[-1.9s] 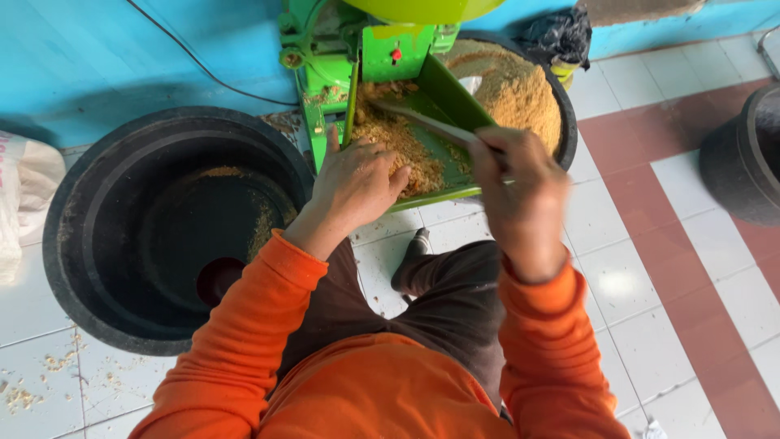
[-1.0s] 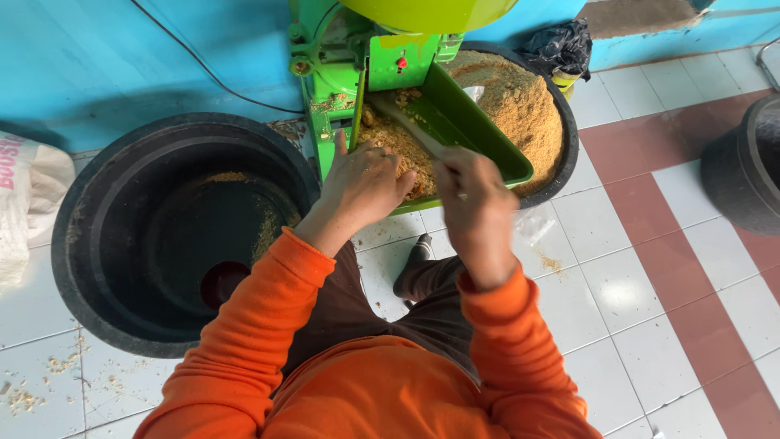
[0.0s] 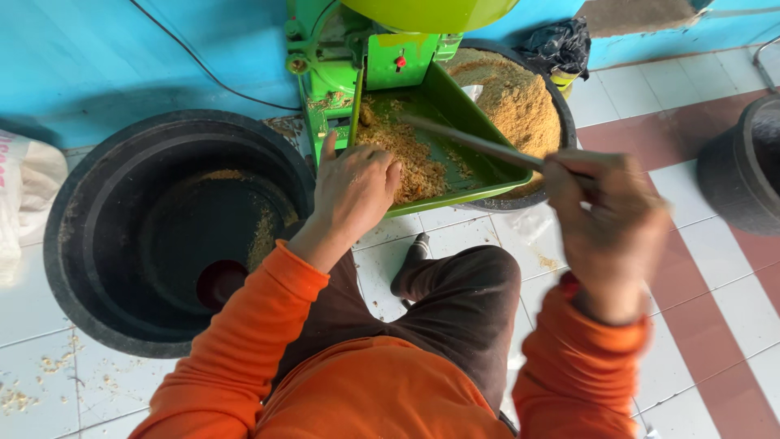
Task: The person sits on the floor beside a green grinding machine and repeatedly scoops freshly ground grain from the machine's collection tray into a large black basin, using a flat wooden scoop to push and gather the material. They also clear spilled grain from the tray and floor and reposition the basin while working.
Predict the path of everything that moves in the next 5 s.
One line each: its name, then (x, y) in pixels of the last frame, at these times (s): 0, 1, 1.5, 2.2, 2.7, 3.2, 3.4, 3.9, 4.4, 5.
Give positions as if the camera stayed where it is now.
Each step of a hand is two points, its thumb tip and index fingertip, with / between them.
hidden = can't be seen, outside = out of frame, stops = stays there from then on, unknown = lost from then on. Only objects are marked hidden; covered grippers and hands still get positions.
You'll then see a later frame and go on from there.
flat wooden spatula: (490, 148) (432, 148) (427, 148) (535, 139) (545, 179) (468, 159) (446, 140) (470, 151) (461, 137) (432, 124)
left hand: (397, 166)/(385, 172) (402, 173)/(386, 175) (403, 176)/(388, 172) (407, 145)/(413, 128) (393, 135)/(389, 126) (361, 143)/(362, 146) (364, 142)/(363, 143) (372, 125)/(379, 111) (374, 115)/(381, 101) (372, 115)/(379, 108)
right hand: (552, 178)/(560, 177) (456, 169)/(468, 171) (433, 167)/(442, 164) (645, 197)/(660, 201) (650, 219)/(678, 221) (493, 174)/(506, 169) (471, 174)/(483, 169) (500, 174)/(513, 176) (480, 160)/(495, 153) (437, 151)/(438, 140)

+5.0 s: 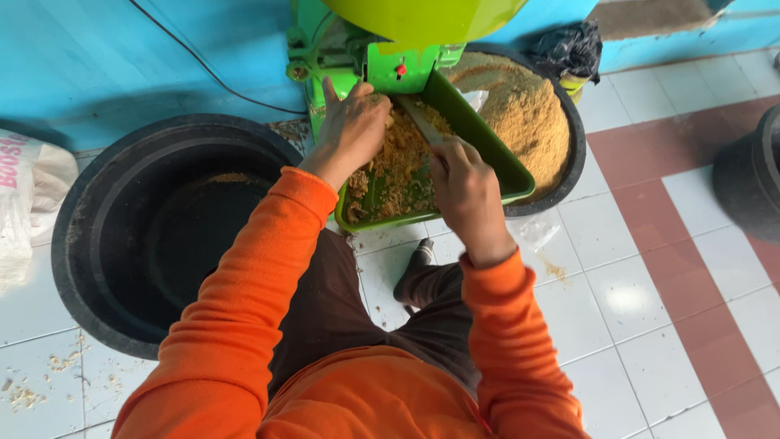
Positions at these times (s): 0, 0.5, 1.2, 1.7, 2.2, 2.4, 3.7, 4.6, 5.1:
flat wooden spatula: (430, 134) (450, 159) (426, 153) (451, 155) (538, 201) (472, 155) (448, 140) (435, 141) (454, 138)
left hand: (373, 121)/(381, 115) (385, 168)/(387, 174) (386, 181)/(386, 175) (387, 181)/(387, 176) (381, 140)/(375, 151) (382, 176)/(380, 185) stops
right hand: (435, 161)/(437, 150) (483, 190)/(485, 175) (442, 186)/(443, 172) (502, 200)/(497, 183) (597, 244)/(594, 227) (509, 187)/(505, 169) (477, 173)/(473, 159) (456, 170)/(450, 157) (477, 168)/(475, 156)

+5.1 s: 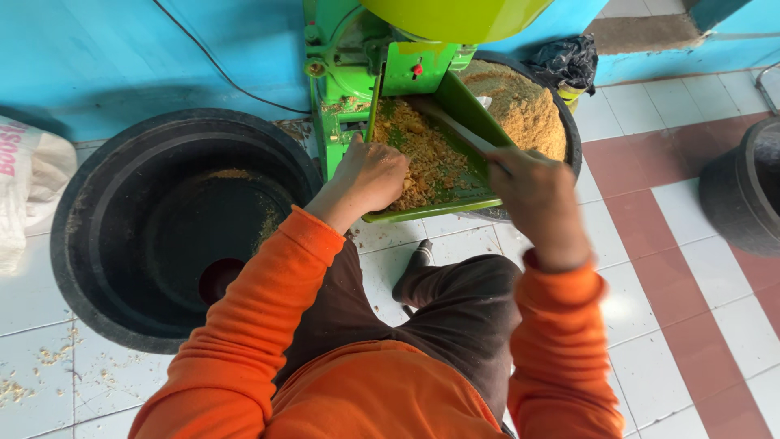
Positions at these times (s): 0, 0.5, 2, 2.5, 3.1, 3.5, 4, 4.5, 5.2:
flat wooden spatula: (469, 137) (471, 140) (443, 147) (534, 165) (490, 146) (510, 178) (463, 133) (513, 181) (457, 138)
left hand: (390, 175)/(390, 179) (393, 178)/(390, 181) (394, 178)/(392, 183) (420, 195)/(412, 170) (394, 171)/(393, 160) (384, 140)/(386, 139) (368, 187)/(365, 195) (397, 129)/(398, 127) (391, 142)/(405, 133)
right hand: (491, 166)/(489, 154) (502, 174)/(499, 158) (461, 179)/(461, 170) (593, 210)/(591, 190) (521, 180)/(518, 166) (564, 225)/(562, 199) (478, 152)/(475, 145) (583, 207)/(591, 192) (469, 159)/(486, 148)

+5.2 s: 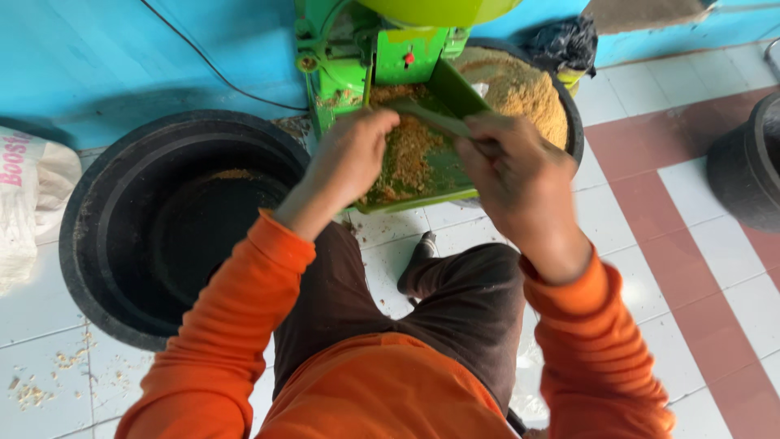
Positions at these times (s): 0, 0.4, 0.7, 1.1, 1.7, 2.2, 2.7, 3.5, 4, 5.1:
flat wooden spatula: (445, 123) (444, 119) (535, 118) (577, 136) (610, 145) (496, 192) (453, 134) (480, 117) (458, 116) (462, 116)
left hand: (383, 133)/(397, 122) (390, 177)/(384, 180) (421, 193)/(436, 178) (442, 165)/(460, 145) (471, 181)/(481, 173) (387, 93)/(403, 87) (368, 185)/(367, 189) (370, 134)/(377, 137) (414, 181)/(420, 171) (450, 154)/(415, 151)
right hand: (458, 144)/(474, 131) (463, 140)/(473, 134) (609, 171)/(627, 172) (677, 203)/(704, 208) (720, 222)/(743, 225) (548, 215)/(559, 201) (479, 157)/(489, 148) (503, 136)/(510, 126) (476, 139)/(484, 129) (497, 143)/(494, 133)

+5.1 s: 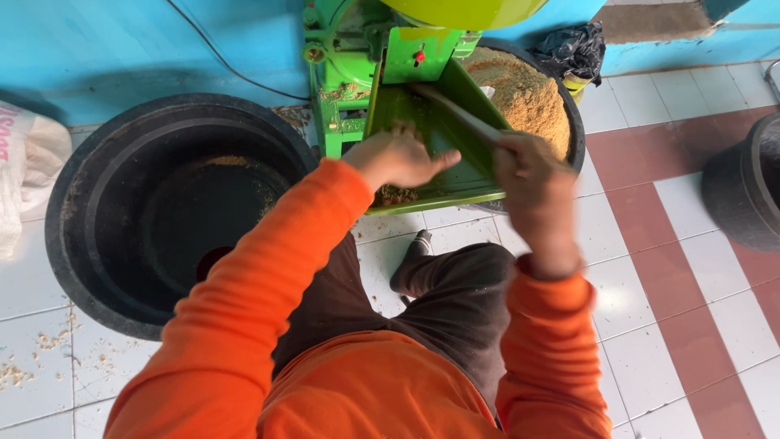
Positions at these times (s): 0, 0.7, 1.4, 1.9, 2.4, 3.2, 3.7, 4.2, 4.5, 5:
flat wooden spatula: (473, 122) (488, 134) (515, 195) (525, 140) (457, 103) (445, 111) hidden hidden hidden hidden
large black basin: (184, 216) (184, 216) (184, 216) (184, 216) (184, 216) (184, 216) (192, 215) (200, 206) (135, 201) (109, 163)
small dark red bowl: (219, 270) (219, 270) (219, 270) (219, 270) (219, 270) (219, 270) (219, 270) (221, 271) (193, 237) (193, 195)
left hand: (455, 157)/(419, 151) (411, 173)/(422, 166) (386, 110)/(397, 90) (381, 138)/(385, 116) (373, 140)/(369, 110) (320, 171)/(295, 142) (122, 284)/(98, 305) (122, 300)/(121, 311) (98, 274)/(77, 289) (87, 230)/(56, 247)
right hand: (505, 151)/(503, 140) (512, 164)/(507, 150) (587, 224)/(585, 206) (594, 182)/(592, 172) (529, 141)/(526, 130) (391, 255)/(387, 239) (284, 272)/(290, 263) (238, 268)/(247, 260) (227, 239)/(226, 236) (240, 211)/(246, 189)

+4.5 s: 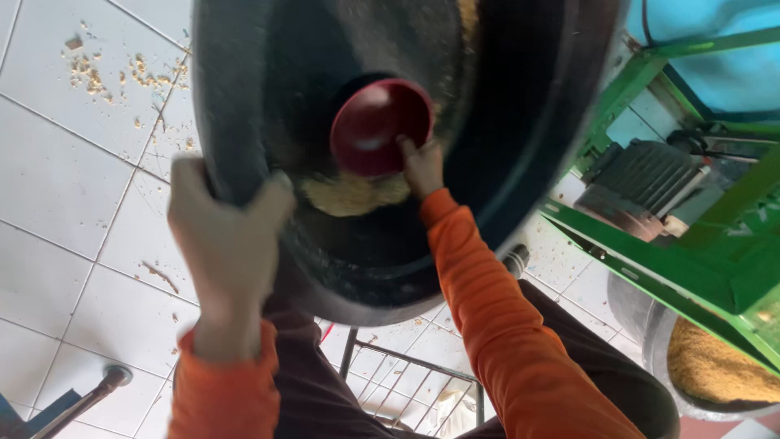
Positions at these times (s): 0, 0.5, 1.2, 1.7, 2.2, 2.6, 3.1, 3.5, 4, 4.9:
large black basin: (400, 104) (459, 74) (398, 64) (370, 71) (357, 80) (353, 89) (367, 105) (380, 106) (386, 105) (381, 100)
small dark red bowl: (381, 127) (450, 119) (464, 37) (382, 80) (400, 126) (400, 126) (400, 126) (400, 126) (400, 126) (444, 96)
left hand: (287, 195)/(248, 193) (342, 191)/(285, 191) (233, 167)/(191, 163) (221, 163)/(179, 159) (218, 159)/(186, 146) (213, 160)/(180, 146) (224, 150)/(189, 139) (226, 135)/(192, 124) (236, 135)/(201, 124) (232, 141)/(196, 133)
right hand: (401, 140)/(401, 129) (454, 146)/(481, 117) (405, 86)/(448, 49) (376, 113)/(409, 82) (400, 129)/(399, 129) (440, 127)/(461, 99) (389, 200)/(397, 190) (407, 197)/(406, 198) (394, 187)/(393, 200) (461, 120)/(455, 118)

